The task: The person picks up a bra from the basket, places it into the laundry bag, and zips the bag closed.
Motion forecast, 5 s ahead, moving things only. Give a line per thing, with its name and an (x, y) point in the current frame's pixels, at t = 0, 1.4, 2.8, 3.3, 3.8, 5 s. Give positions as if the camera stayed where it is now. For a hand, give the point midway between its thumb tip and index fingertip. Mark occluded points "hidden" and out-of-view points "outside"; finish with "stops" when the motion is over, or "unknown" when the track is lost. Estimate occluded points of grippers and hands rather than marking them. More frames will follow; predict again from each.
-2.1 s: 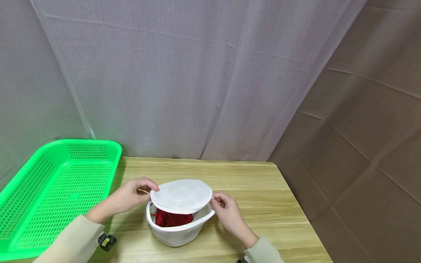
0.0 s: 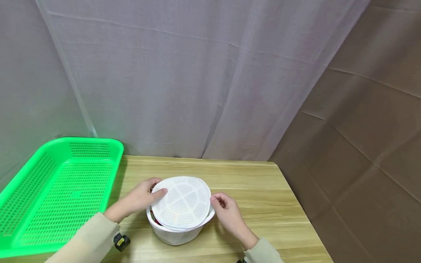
white mesh laundry bag: (180, 209) (176, 210) (176, 218) (175, 221) (174, 227) (172, 229)
left hand: (174, 186) (167, 183) (177, 189) (180, 189) (186, 195) (185, 195)
right hand: (217, 197) (217, 198) (211, 202) (211, 198) (207, 196) (203, 201)

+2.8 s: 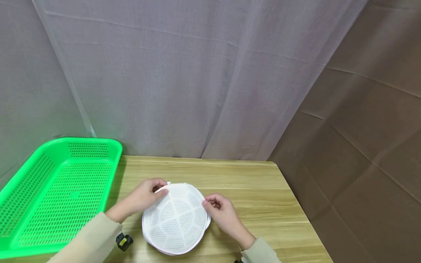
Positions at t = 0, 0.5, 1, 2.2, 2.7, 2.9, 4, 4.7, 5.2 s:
white mesh laundry bag: (175, 218) (175, 221) (173, 228) (171, 229) stops
left hand: (176, 189) (179, 189) (185, 195) (184, 195) (184, 195) (182, 195) (186, 192) (185, 196) (183, 195)
right hand: (210, 202) (210, 198) (206, 196) (202, 201) stops

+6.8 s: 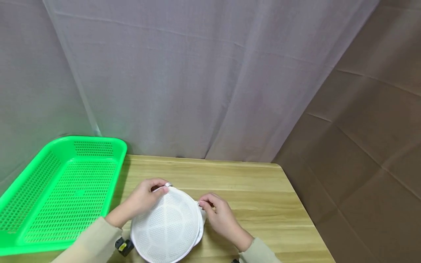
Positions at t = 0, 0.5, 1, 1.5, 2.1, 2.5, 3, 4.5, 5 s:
white mesh laundry bag: (166, 224) (167, 220) (168, 216) (175, 219) (173, 222) (171, 222) (170, 219) (166, 216) (166, 215)
left hand: (178, 188) (173, 183) (169, 181) (182, 183) (185, 189) (182, 189) (179, 186) (170, 181) (169, 180)
right hand: (206, 202) (208, 203) (212, 202) (214, 194) (211, 195) (209, 196) (211, 198) (207, 197) (207, 197)

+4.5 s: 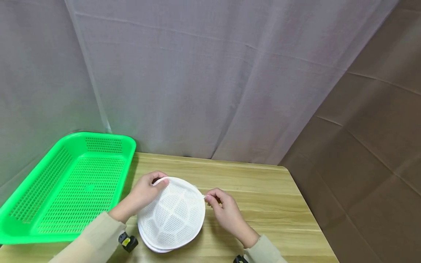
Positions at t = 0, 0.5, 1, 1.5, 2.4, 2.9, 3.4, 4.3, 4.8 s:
white mesh laundry bag: (172, 214) (172, 213) (172, 213) (172, 214) (172, 210) (174, 214) (173, 224) (170, 224) (169, 223)
left hand: (176, 180) (176, 179) (176, 178) (176, 178) (174, 177) (186, 179) (194, 187) (189, 189) (186, 186)

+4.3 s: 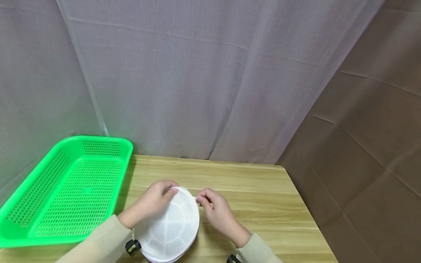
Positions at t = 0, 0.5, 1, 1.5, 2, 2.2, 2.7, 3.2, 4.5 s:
left hand: (186, 190) (183, 187) (181, 184) (180, 183) (177, 181) (175, 180) (180, 180) (190, 186) (187, 190)

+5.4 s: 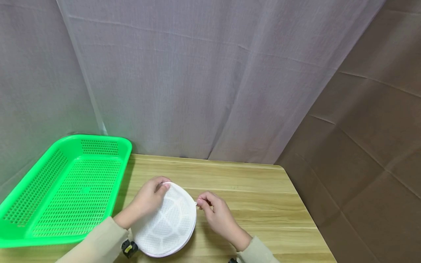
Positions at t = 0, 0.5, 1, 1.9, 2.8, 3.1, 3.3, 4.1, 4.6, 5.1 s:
white mesh laundry bag: (164, 220) (164, 217) (165, 219) (166, 227) (166, 227) (165, 224) (165, 223) (168, 218) (170, 220) (171, 228)
left hand: (178, 184) (173, 182) (183, 184) (192, 194) (187, 190) (183, 187) (182, 186) (175, 181) (184, 182) (194, 193)

